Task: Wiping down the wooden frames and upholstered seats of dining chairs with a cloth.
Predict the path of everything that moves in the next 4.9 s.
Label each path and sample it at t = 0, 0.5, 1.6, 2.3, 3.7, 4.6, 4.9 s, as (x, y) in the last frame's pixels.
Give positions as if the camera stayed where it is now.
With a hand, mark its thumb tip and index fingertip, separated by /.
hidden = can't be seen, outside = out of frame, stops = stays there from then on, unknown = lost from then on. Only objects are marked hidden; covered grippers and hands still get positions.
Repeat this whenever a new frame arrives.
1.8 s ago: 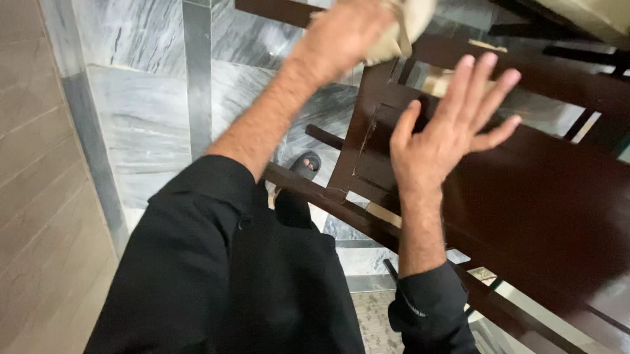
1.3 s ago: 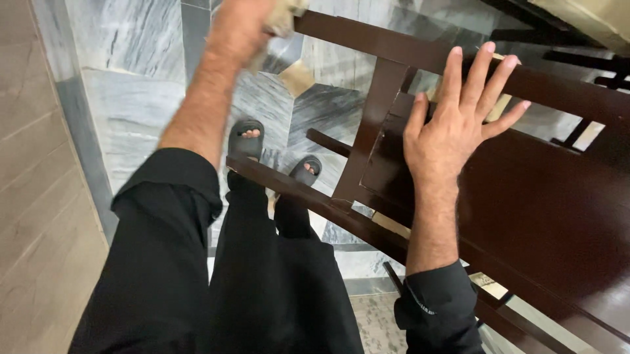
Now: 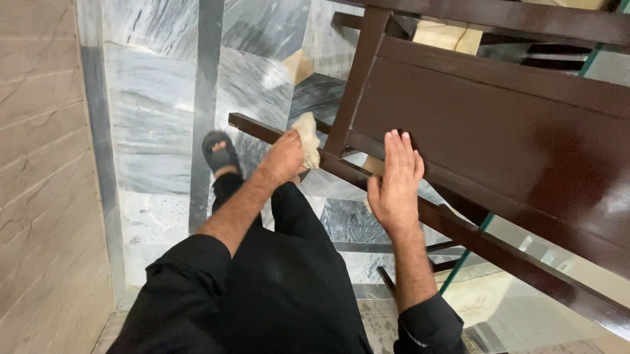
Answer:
beige cleaning cloth: (307, 141) (237, 111) (364, 281) outside outside hidden hidden
dark wooden dining chair with cream seat: (438, 108) (438, 108) (438, 108) (438, 108) (494, 97) (451, 75) (464, 84)
left hand: (303, 168)/(300, 150) (246, 137)/(249, 114) (375, 268)/(373, 248) outside outside unknown
right hand: (377, 176)/(391, 133) (362, 171)/(364, 135) (451, 290)/(501, 267) outside outside unknown

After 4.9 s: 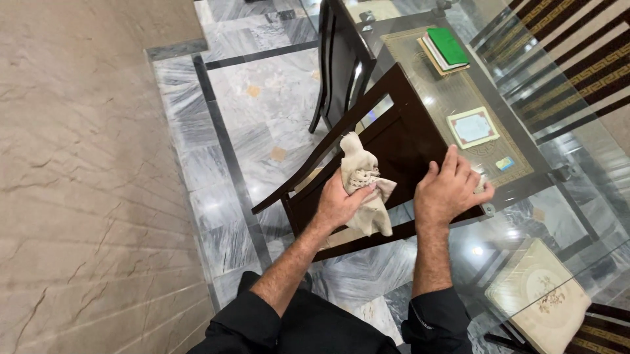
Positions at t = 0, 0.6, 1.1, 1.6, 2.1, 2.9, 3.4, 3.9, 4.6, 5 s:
beige cleaning cloth: (365, 187) (361, 120) (344, 87) (345, 85) (349, 82) (320, 74) (304, 83) (254, 58) (244, 58) (242, 72)
dark wooden dining chair with cream seat: (349, 182) (363, 200) (348, 218) (350, 225) (351, 226) (329, 225) (318, 226) (298, 239) (271, 251) (263, 255)
left hand: (373, 186)/(365, 167) (369, 132)/(365, 110) (340, 106)/(350, 82) (341, 104)/(352, 84) (343, 103)/(356, 80) (312, 79)/(333, 72) (283, 85)/(304, 79) (257, 61)/(278, 67) (256, 59)/(281, 66) (253, 72)/(276, 80)
right hand: (432, 165)/(453, 149) (404, 142)/(436, 125) (369, 130)/(394, 126) (364, 123)/(389, 126) (369, 118)/(390, 127) (350, 100)/(377, 122) (329, 129)/(346, 143) (292, 156)/(312, 174) (223, 172)/(241, 179) (200, 178)/(218, 194)

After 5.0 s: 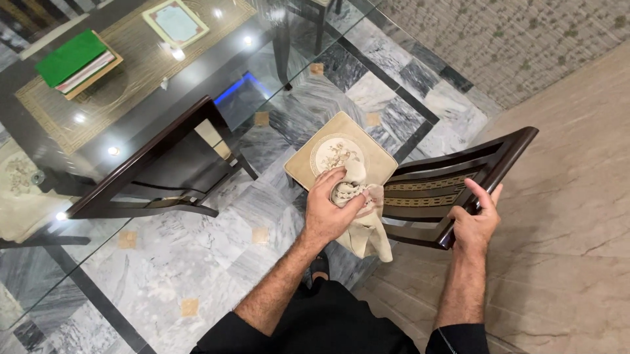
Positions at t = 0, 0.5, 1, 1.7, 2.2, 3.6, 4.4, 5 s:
beige cleaning cloth: (362, 211) (400, 210) (381, 208) (234, 214) (127, 173) (79, 197) (182, 115) (204, 119)
left hand: (363, 196)/(348, 175) (406, 200)/(393, 178) (386, 202)/(372, 179) (219, 213)/(199, 205) (67, 219)/(62, 221) (85, 215)/(18, 188) (114, 201)/(105, 194) (87, 209)/(107, 208)
right hand: (453, 210)/(466, 180) (459, 223)/(473, 194) (451, 206)/(469, 184) (248, 201)/(246, 191) (163, 135)/(170, 120) (97, 204)/(70, 197) (181, 120)/(187, 91) (219, 97)/(213, 99)

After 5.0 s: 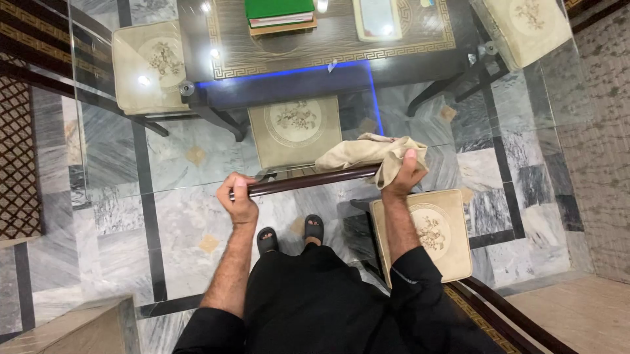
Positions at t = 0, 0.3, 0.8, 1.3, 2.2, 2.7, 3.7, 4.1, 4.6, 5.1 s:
beige cleaning cloth: (379, 157) (378, 179) (363, 239) (363, 281) (356, 308) (217, 338) (248, 326) (313, 320) (371, 312) (349, 322)
dark wooden dining chair with cream seat: (300, 155) (300, 169) (290, 207) (288, 239) (277, 240) (263, 249) (287, 239) stops
left hand: (242, 180)/(252, 184) (234, 202)/(246, 206) (215, 261)/(227, 263) (211, 316)/(224, 312) (219, 346)/(225, 325) (178, 350)/(199, 313) (256, 344)/(252, 312) (310, 336)/(320, 297) (363, 326)/(372, 289) (349, 326)/(357, 300)
right hand: (411, 152)/(400, 145) (408, 175)/(401, 166) (400, 243)/(391, 227) (397, 289)/(409, 265) (357, 317)/(371, 311) (204, 339)/(223, 326) outside/(261, 350) (316, 348)/(326, 342) (345, 347)/(367, 332) (333, 346)/(348, 329)

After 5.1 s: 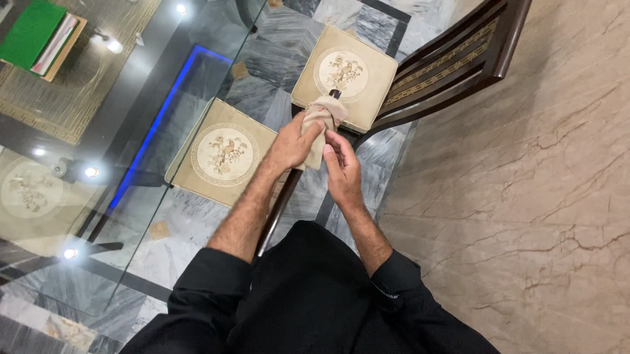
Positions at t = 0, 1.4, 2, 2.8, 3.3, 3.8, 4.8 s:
beige cleaning cloth: (321, 126) (316, 138) (355, 156) (398, 185) (398, 195) (431, 207) (423, 224)
dark wooden dining chair with cream seat: (258, 165) (258, 165) (271, 175) (297, 185) (305, 190) (316, 193) (327, 198)
left hand: (319, 123)/(314, 114) (318, 131)/(317, 115) (353, 149)/(353, 135) (404, 190)/(400, 168) (400, 193)/(400, 179) (433, 220)/(433, 202) (441, 233)/(441, 208)
right hand: (327, 147)/(327, 132) (276, 174)/(326, 142) (329, 189)/(366, 169) (386, 226)/(416, 202) (403, 234)/(433, 208) (428, 245)/(456, 225) (446, 255)/(462, 236)

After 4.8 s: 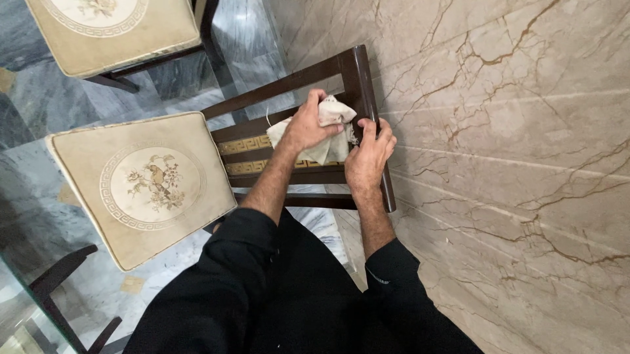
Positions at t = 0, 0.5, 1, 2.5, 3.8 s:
beige cleaning cloth: (320, 131) (334, 123) (338, 119) (329, 69) (300, 133)
dark wooden dining chair with cream seat: (219, 165) (225, 163) (224, 159) (227, 153) (227, 159)
left hand: (342, 127)/(326, 96) (349, 125)/(339, 90) (352, 120)/(341, 88) (356, 103)/(355, 68) (333, 128)/(329, 114)
right hand: (360, 150)/(362, 121) (356, 148)/(361, 119) (367, 154)/(365, 125) (366, 152)/(364, 127) (373, 158)/(372, 130)

